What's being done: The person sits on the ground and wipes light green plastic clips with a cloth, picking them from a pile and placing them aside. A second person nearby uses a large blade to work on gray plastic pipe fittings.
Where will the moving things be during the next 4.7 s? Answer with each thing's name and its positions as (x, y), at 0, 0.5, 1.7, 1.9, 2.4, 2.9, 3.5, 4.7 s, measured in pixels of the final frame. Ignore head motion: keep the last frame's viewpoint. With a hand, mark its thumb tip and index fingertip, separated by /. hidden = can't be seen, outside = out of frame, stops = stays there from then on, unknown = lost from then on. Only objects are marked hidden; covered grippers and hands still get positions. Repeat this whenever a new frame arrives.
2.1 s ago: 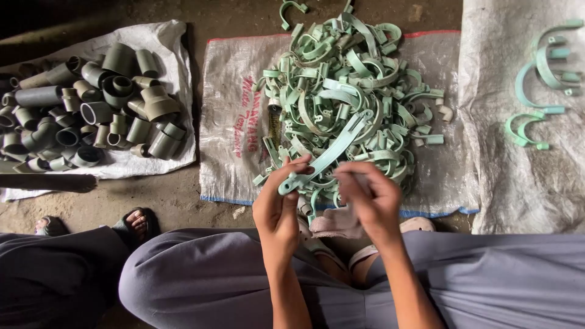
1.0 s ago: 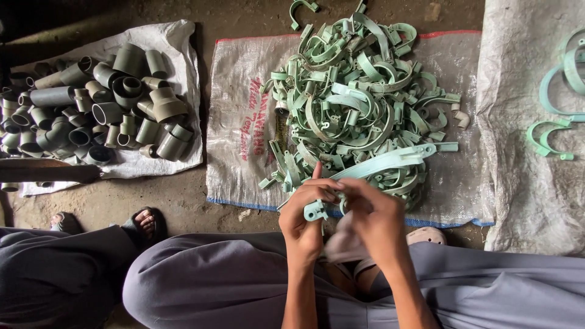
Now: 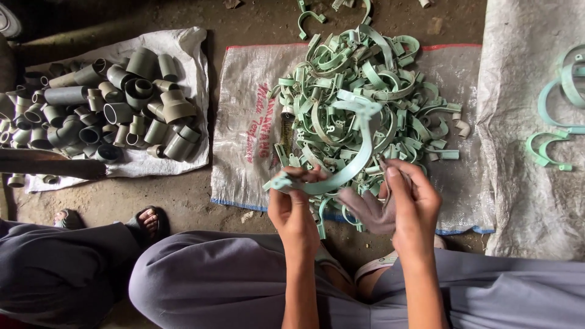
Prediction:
large pale blue-green plastic clip: (353, 170) (367, 180) (433, 141) outside (550, 7) stops
small light green plastic clip: hidden hidden hidden hidden hidden hidden (375, 108) (392, 159)
pinkish wiping cloth: (371, 208) (370, 197) (449, 201) outside (534, 143) (399, 164) (379, 150) (389, 205)
left hand: (295, 185)/(302, 171) (297, 175)/(306, 157) (331, 172)/(328, 145) (359, 162)/(354, 136) (353, 181)/(356, 151) (325, 182)/(336, 158) (308, 162)/(318, 144) (343, 178)/(350, 163)
right hand: (392, 171)/(388, 160) (360, 182)/(380, 158) (431, 183)/(456, 163) outside (532, 130)/(537, 87) (393, 150)/(391, 120) (367, 109)/(375, 106) (410, 152)/(413, 166)

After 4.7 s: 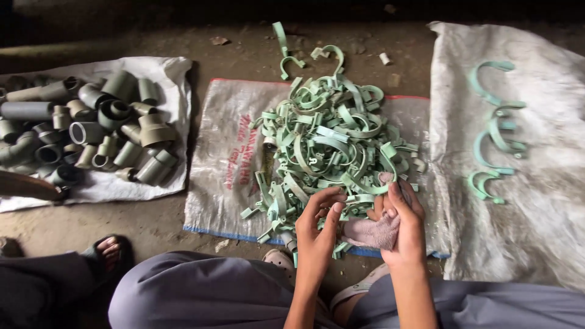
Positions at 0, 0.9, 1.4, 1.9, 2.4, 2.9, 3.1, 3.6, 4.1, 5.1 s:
small light green plastic clip: (375, 189) (382, 204) (365, 188) (367, 188) (370, 184) (373, 186) (373, 186) (372, 183) (377, 186) (373, 199)
pinkish wiping cloth: (373, 229) (396, 245) (382, 244) (366, 240) (365, 249) (365, 250) (365, 248) (365, 243) (374, 243) (386, 259)
left hand: (337, 204)/(341, 192) (355, 209)/(357, 200) (346, 210)/(342, 205) (346, 215)/(342, 211) (348, 211)/(344, 203) (352, 210)/(348, 204) (354, 211)/(348, 203) (351, 208)/(348, 200) (352, 207)/(351, 199) (356, 209)/(353, 202)
right hand: (390, 184)/(392, 195) (404, 208)/(398, 189) (405, 203)/(390, 188) (370, 209)/(359, 195) (367, 211)/(356, 194) (368, 210)/(359, 194) (368, 211)/(356, 195) (373, 208)/(359, 192) (379, 204)/(362, 194) (399, 209)/(386, 195)

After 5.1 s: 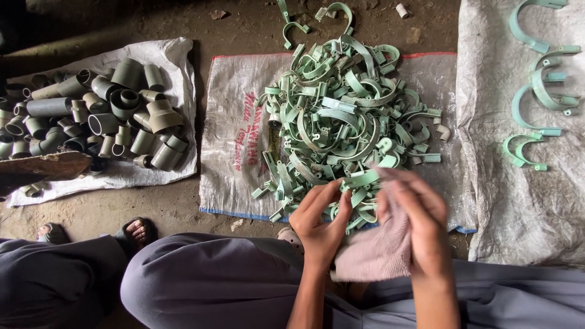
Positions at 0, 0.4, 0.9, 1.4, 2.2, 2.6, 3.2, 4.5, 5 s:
small light green plastic clip: (365, 179) (378, 183) (379, 181) (345, 175) (338, 189) (332, 194) (338, 190) (338, 199) (338, 202)
pinkish wiping cloth: (378, 247) (387, 196) (375, 202) (377, 200) (349, 242) (348, 264) (362, 236) (361, 246) (366, 236)
left hand: (346, 191)/(342, 183) (350, 191)/(348, 183) (376, 206)/(366, 182) (338, 195)/(332, 179) (335, 206)/(329, 191) (327, 208)/(321, 189) (347, 201)/(337, 182) (345, 206)/(342, 189) (346, 206)/(345, 192)
right hand: (394, 190)/(379, 174) (396, 170)/(410, 147) (388, 178)/(387, 163) (386, 182)/(384, 169) (348, 204)/(334, 200) (343, 208)/(327, 200) (362, 204)/(349, 186) (369, 210)/(354, 192) (358, 202)/(346, 204)

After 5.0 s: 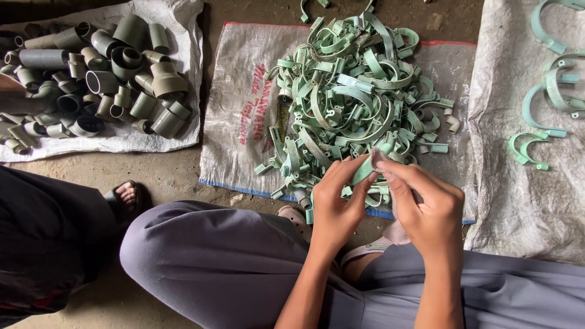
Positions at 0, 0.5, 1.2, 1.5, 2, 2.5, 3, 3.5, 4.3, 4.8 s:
pinkish wiping cloth: (395, 203) (399, 206) (398, 200) (399, 200) (405, 188) (388, 189) (421, 193) (388, 176) (392, 190) (394, 187)
left hand: (373, 173)/(375, 158) (369, 174)/(372, 164) (377, 179)/(380, 160) (376, 180)/(379, 163) (382, 182)/(381, 167) (376, 178)/(370, 165) (369, 172)/(373, 160) (369, 173)/(374, 162) (380, 178)/(381, 168) (382, 181)/(386, 168)
right hand: (389, 168)/(377, 169) (391, 175)/(379, 174) (401, 175)/(389, 166) (398, 175)/(388, 169) (421, 158)/(396, 155) (399, 166)/(378, 156) (449, 160)/(440, 153) (389, 162)/(379, 163) (406, 157)/(395, 163) (409, 155)/(391, 163)

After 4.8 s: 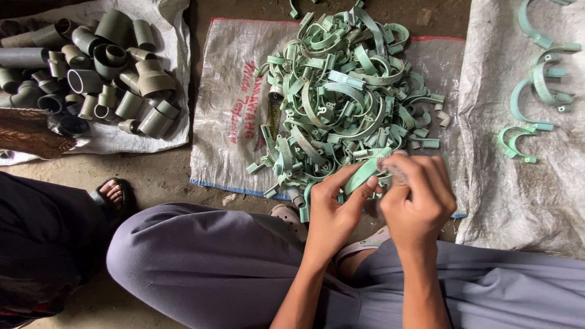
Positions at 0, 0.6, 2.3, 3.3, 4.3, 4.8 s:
small light green plastic clip: (363, 173) (365, 184) (392, 222) (427, 205) (398, 117) (345, 134)
pinkish wiping cloth: (388, 186) (406, 189) (422, 255) (455, 262) (426, 141) (369, 163)
left hand: (375, 179)/(379, 167) (377, 189)/(382, 178) outside outside/(410, 274) (411, 121)/(403, 106) (362, 138)/(356, 122)
right hand: (402, 153)/(384, 161) (411, 163)/(397, 172) (428, 216)/(428, 203) (496, 203)/(510, 184) (432, 128)/(436, 115) (382, 140)/(375, 129)

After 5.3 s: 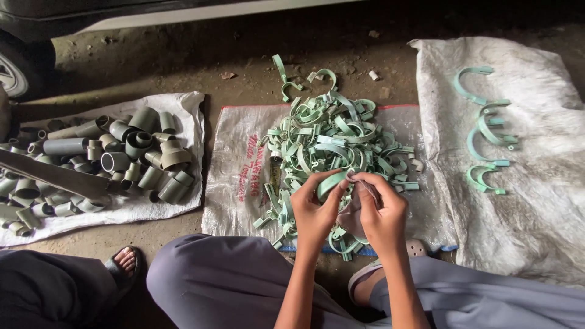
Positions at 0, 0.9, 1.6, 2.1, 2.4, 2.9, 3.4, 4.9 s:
small light green plastic clip: (333, 182) (363, 212) (366, 148) (322, 139) (330, 136) (333, 139) (336, 143) (354, 142)
pinkish wiping cloth: (355, 210) (399, 249) (412, 204) (343, 171) (356, 162) (353, 167) (363, 165) (388, 155)
left hand: (347, 183)/(341, 173) (386, 205)/(372, 194) (386, 148)/(378, 134) (336, 138)/(330, 132) (339, 136)/(336, 121) (340, 142)/(338, 139) (346, 143)/(344, 136) (365, 143)/(364, 133)
right hand: (362, 181)/(354, 178) (373, 210)/(358, 206) (411, 141)/(383, 129) (352, 132)/(331, 123) (370, 136)/(341, 121) (368, 137)/(341, 121) (357, 130)/(345, 125) (395, 120)/(384, 121)

